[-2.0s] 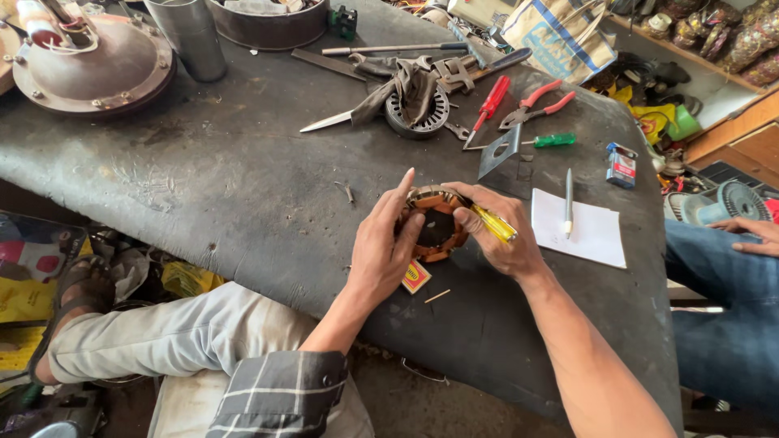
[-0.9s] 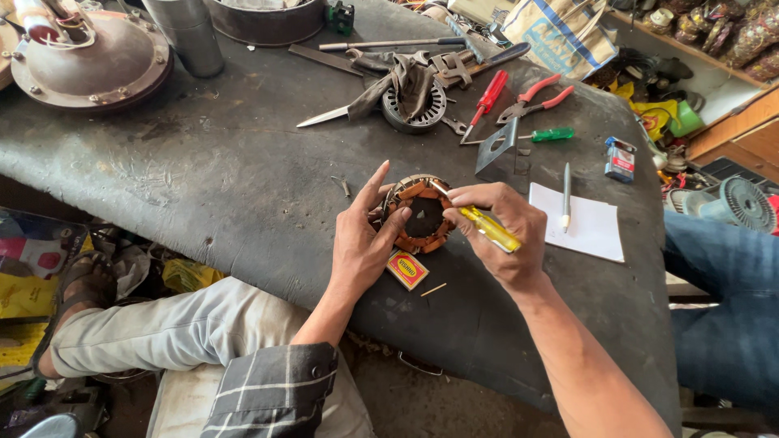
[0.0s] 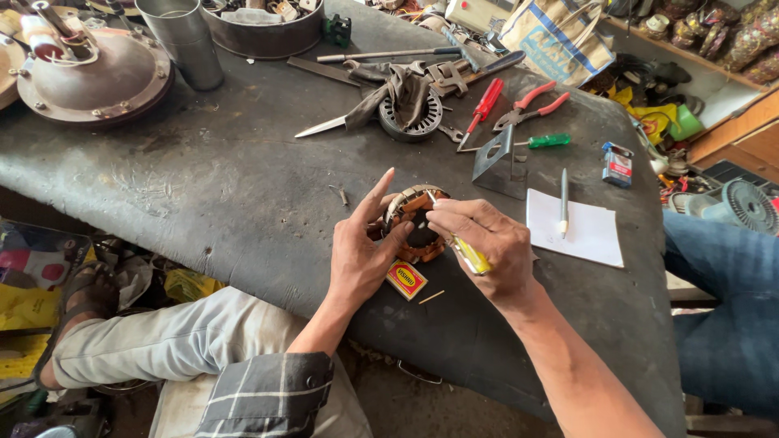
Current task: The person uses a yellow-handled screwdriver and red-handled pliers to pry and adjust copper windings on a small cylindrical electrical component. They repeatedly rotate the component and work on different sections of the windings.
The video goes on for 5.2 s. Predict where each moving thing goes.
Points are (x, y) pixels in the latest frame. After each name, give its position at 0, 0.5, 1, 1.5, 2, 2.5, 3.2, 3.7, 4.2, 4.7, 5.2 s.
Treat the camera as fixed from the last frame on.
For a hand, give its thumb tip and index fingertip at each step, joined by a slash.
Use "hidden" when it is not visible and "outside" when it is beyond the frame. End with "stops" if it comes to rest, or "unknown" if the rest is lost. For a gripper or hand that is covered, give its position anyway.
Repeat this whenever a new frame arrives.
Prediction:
round motor stator with copper windings: (417, 223) (416, 226) (412, 227) (410, 225) (411, 219) (412, 222) (408, 231) (416, 249) (420, 262) stops
yellow-handled screwdriver: (461, 242) (476, 229) (464, 244) (467, 244) (452, 245) (443, 262) (442, 275) (438, 318) (446, 332) (437, 337) (456, 334)
left hand: (411, 227)/(389, 168) (405, 235)/(383, 167) (401, 235)/(381, 167) (401, 238)/(380, 168) (416, 215)/(403, 174) (414, 217)/(418, 182) (414, 231)/(420, 189) (424, 258)/(431, 202) (428, 271)/(438, 211) stops
right hand: (435, 227)/(434, 211) (441, 225)/(439, 207) (438, 231)/(431, 215) (436, 233)/(428, 218) (426, 234)/(420, 219) (424, 245)/(418, 230) (419, 255)/(416, 253) (421, 285)/(418, 284) (432, 297)/(425, 296) (423, 307)/(420, 304) (439, 306)/(425, 304)

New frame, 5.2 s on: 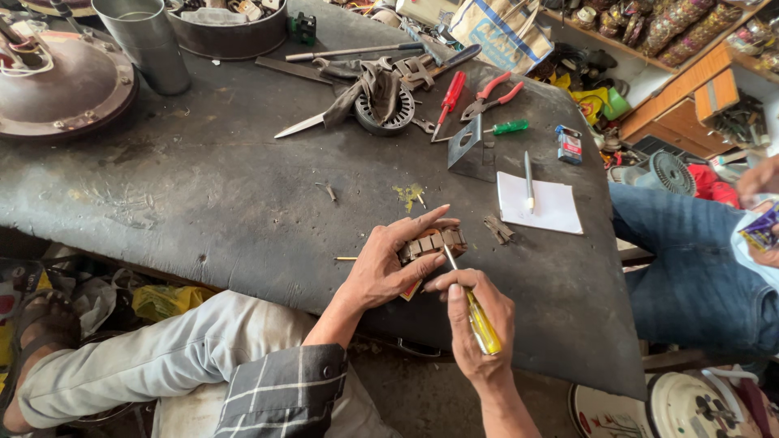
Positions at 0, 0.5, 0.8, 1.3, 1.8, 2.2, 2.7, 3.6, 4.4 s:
round motor stator with copper windings: (433, 248) (433, 253) (437, 263) (436, 264) (434, 264) (433, 264) (435, 267) (438, 265) (435, 247)
yellow-handled screwdriver: (473, 308) (479, 326) (503, 255) (490, 251) (494, 250) (483, 256) (481, 274) (502, 271) (500, 237)
left hand: (442, 260)/(448, 203) (439, 269)/(440, 190) (441, 287)/(435, 181) (444, 288)/(437, 183) (445, 288)/(436, 184) (445, 287)/(434, 182) (446, 288)/(431, 181) (444, 286)/(432, 181) (449, 245)/(422, 175)
right hand: (456, 285)/(441, 285) (460, 309)/(460, 295) (482, 244)/(474, 237) (458, 254)/(456, 243) (461, 258)/(460, 246) (458, 261)/(459, 247) (467, 266)/(464, 262) (471, 258)/(485, 261) (464, 234)/(483, 236)

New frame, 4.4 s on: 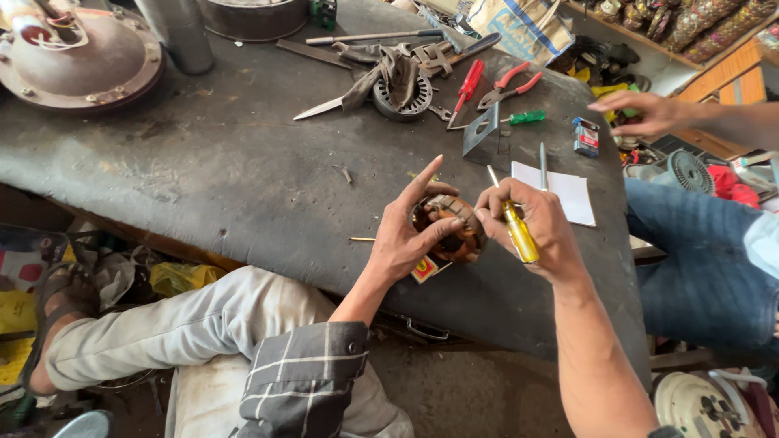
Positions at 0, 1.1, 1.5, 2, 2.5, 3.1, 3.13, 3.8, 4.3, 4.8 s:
round motor stator with copper windings: (448, 227) (445, 200) (444, 197) (442, 199) (443, 202) (447, 203) (448, 203) (454, 194) (461, 195) (451, 189)
yellow-handled screwdriver: (514, 219) (501, 197) (497, 199) (491, 196) (501, 195) (507, 202) (508, 204) (515, 200) (518, 197) (528, 196)
left hand: (462, 226)/(438, 156) (451, 203)/(480, 137) (449, 197)/(480, 140) (451, 196)/(477, 142) (453, 203)/(477, 140) (447, 210)/(477, 139) (448, 213)/(478, 138) (454, 212)/(478, 143) (461, 210)/(481, 141) (464, 188)/(467, 139)
right hand: (478, 215)/(497, 218) (473, 185)/(487, 185) (468, 186)/(483, 182) (468, 185)/(482, 183) (472, 190)/(490, 186) (467, 204)/(471, 172) (465, 211)/(471, 173) (478, 210)/(477, 177) (484, 180)/(478, 172) (504, 172)/(500, 163)

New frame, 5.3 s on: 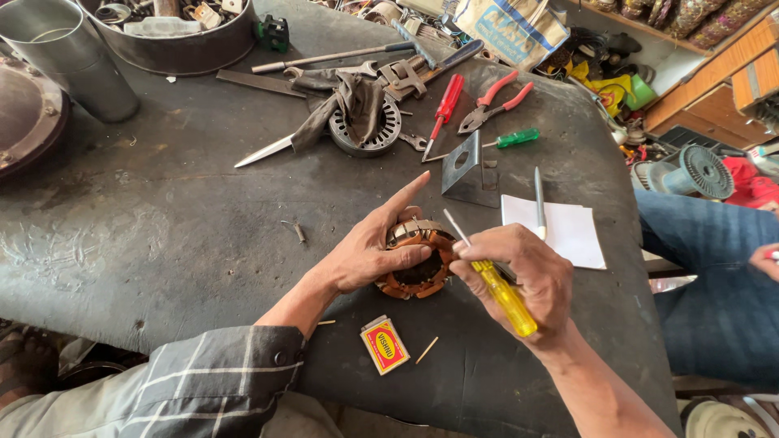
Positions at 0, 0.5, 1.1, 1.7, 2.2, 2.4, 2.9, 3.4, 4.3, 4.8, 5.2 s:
round motor stator with copper windings: (415, 258) (412, 255) (413, 254) (416, 256) (418, 257) (419, 259) (423, 259) (423, 257) (418, 267) (418, 270) (421, 275)
yellow-handled screwdriver: (491, 277) (481, 272) (473, 277) (456, 284) (466, 287) (468, 286) (465, 292) (476, 288) (464, 313) (460, 321) (464, 329)
left hand: (428, 258)/(423, 176) (426, 252)/(417, 172) (426, 250)/(420, 172) (427, 252)/(416, 168) (431, 260)/(417, 164) (432, 265)/(418, 164) (427, 269)/(421, 161) (435, 271)/(422, 161) (428, 278)/(416, 218) (428, 292)/(435, 231) (427, 294)/(438, 232)
right hand: (455, 263)/(467, 249) (453, 268)/(456, 250) (448, 278)/(453, 266) (453, 291)/(439, 269) (457, 296)/(443, 274) (457, 290)/(442, 276) (461, 292)/(440, 279) (466, 293)/(447, 280) (459, 320)/(444, 317) (461, 329)/(447, 329) (469, 343)/(451, 337)

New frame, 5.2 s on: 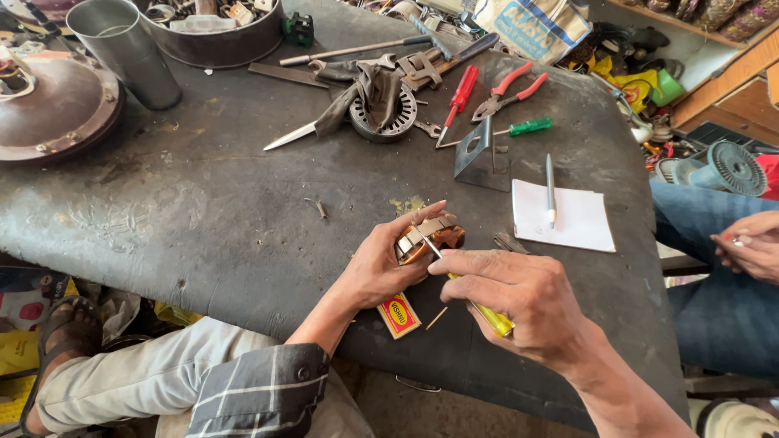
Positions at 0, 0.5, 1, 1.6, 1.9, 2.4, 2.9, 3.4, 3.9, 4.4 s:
round motor stator with copper windings: (430, 242) (429, 240) (431, 242) (431, 242) (436, 247) (440, 258) (431, 249) (422, 264) stops
yellow-handled screwdriver: (466, 286) (462, 288) (467, 296) (465, 294) (470, 307) (521, 278) (513, 268) (523, 275) (486, 284) (477, 283)
left hand: (435, 259)/(446, 204) (435, 267)/(445, 203) (440, 267)/(446, 202) (439, 264)/(448, 203) (439, 271)/(455, 219) (443, 280)/(455, 208) (431, 266)/(424, 182) (424, 285)/(422, 178) (416, 285)/(442, 186) (424, 286)/(452, 193)
right hand: (471, 300)/(454, 291) (453, 299)/(448, 295) (457, 297)/(463, 307) (453, 301)/(459, 304) (451, 322)/(457, 311) (472, 274)/(469, 253) (457, 271)/(470, 258) (463, 268)/(475, 257) (438, 267)/(440, 243) (441, 257)/(451, 247)

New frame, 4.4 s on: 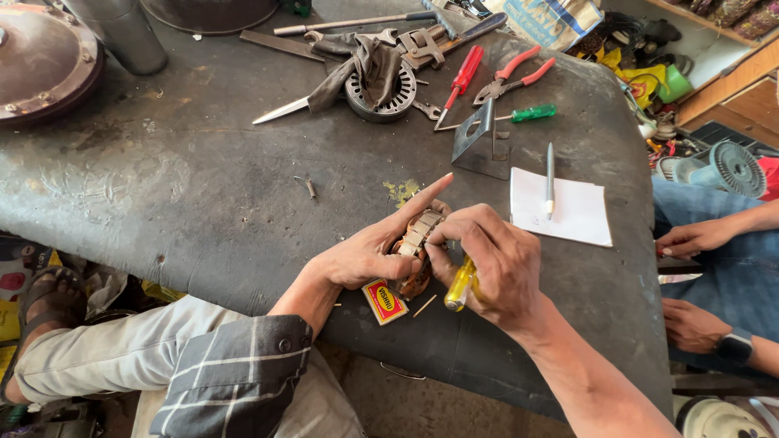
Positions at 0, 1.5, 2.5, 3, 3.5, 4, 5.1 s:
yellow-handled screwdriver: (465, 271) (513, 249) (480, 252) (479, 253) (475, 238) (473, 226) (464, 240)
left hand: (410, 273)/(445, 176) (397, 213)/(458, 189) (398, 209)/(460, 196) (397, 210)/(461, 196) (398, 205)/(455, 191) (398, 198)/(451, 191) (400, 199)/(452, 190)
right hand: (429, 244)/(440, 233) (468, 244)/(470, 222) (436, 248)/(452, 229) (434, 249)/(451, 228) (428, 235)/(442, 218) (428, 230)/(434, 215) (421, 235)/(425, 218)

